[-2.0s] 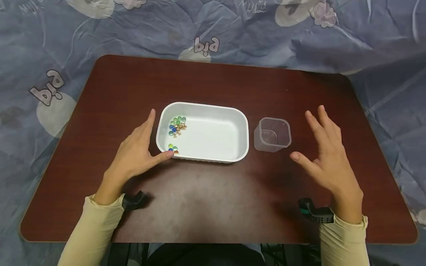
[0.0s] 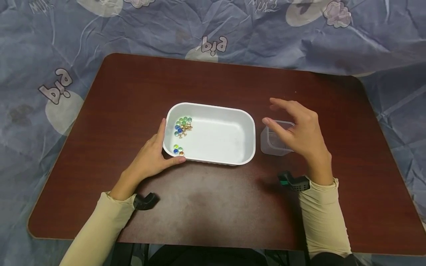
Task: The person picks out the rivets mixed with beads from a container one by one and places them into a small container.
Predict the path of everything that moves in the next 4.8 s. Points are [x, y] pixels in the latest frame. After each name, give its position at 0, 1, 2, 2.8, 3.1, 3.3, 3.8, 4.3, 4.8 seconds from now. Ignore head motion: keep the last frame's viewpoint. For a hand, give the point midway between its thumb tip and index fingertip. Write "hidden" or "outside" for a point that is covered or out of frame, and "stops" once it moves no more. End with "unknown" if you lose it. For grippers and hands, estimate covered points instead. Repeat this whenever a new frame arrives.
right hand: [273, 111] [258, 106] [240, 103] [223, 101] [219, 104] [216, 104] [210, 101] [202, 100] [190, 104]

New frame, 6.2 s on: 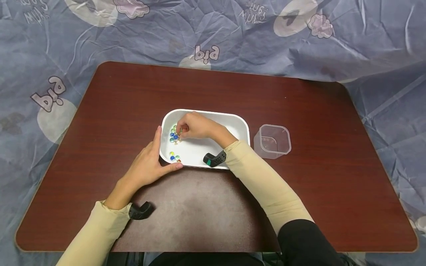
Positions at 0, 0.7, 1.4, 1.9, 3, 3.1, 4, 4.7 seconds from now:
small gold rivet: hidden hidden [177, 134] [177, 130] [206, 111] [210, 111] [235, 108] [258, 113]
right hand: [184, 137] [184, 137] [183, 135] [182, 131] [211, 112] [215, 113] [240, 109] [264, 114]

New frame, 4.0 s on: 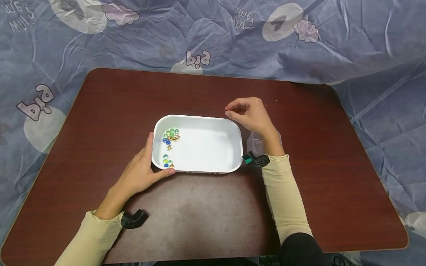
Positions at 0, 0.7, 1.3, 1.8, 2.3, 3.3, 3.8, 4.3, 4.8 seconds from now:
small gold rivet: [226, 112] [249, 116] [258, 118] [259, 125] [257, 144] stops
right hand: [231, 112] [255, 117] [264, 119] [266, 125] [265, 127] [249, 123] [233, 123] [216, 124] [206, 121]

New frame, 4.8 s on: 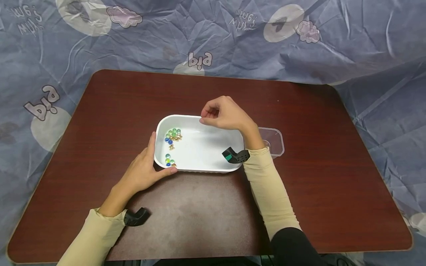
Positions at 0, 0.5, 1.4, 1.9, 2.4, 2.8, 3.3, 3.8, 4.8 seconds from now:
right hand: [207, 121] [195, 117] [181, 124] [177, 139] [178, 146] stops

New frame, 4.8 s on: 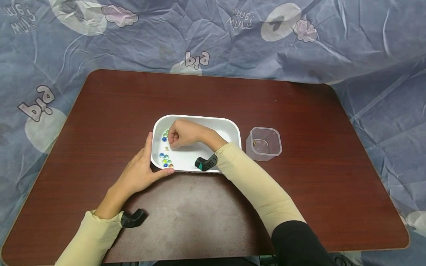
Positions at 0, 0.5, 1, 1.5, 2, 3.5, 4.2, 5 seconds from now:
small gold rivet: [170, 146] [168, 143] [168, 135] [169, 127] [179, 125] [221, 119] [243, 117] [265, 121]
right hand: [177, 146] [175, 143] [173, 135] [174, 128] [185, 127] [227, 120] [249, 117] [271, 122]

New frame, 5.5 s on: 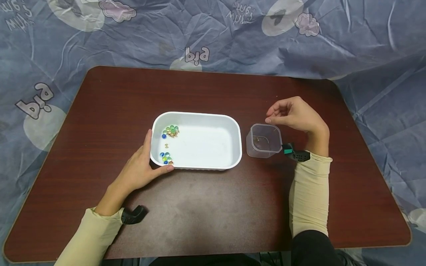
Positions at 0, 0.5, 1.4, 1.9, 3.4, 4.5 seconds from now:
right hand: [273, 120] [266, 118] [247, 118] [236, 116] [194, 106] [172, 135]

